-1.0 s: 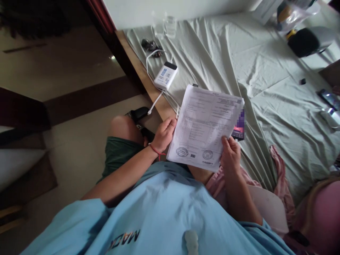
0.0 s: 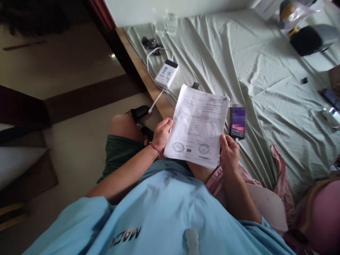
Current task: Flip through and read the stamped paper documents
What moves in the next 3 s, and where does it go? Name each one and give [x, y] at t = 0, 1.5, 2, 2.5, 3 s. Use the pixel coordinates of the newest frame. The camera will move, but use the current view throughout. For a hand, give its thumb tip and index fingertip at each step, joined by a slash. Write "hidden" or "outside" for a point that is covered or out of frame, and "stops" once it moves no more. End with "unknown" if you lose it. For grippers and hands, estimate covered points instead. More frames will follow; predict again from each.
left hand: [174, 120]/[172, 127] [174, 120]/[171, 126] [178, 126]/[175, 132] stops
right hand: [222, 135]/[218, 141] [215, 137]/[218, 143] [220, 136]/[222, 141] unknown

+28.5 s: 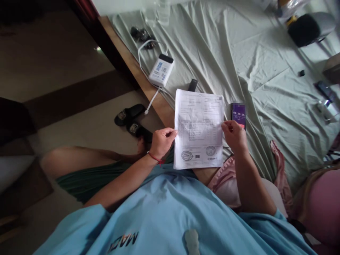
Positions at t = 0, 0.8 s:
right hand: [222, 125]/[223, 125] [234, 117]/[225, 119]

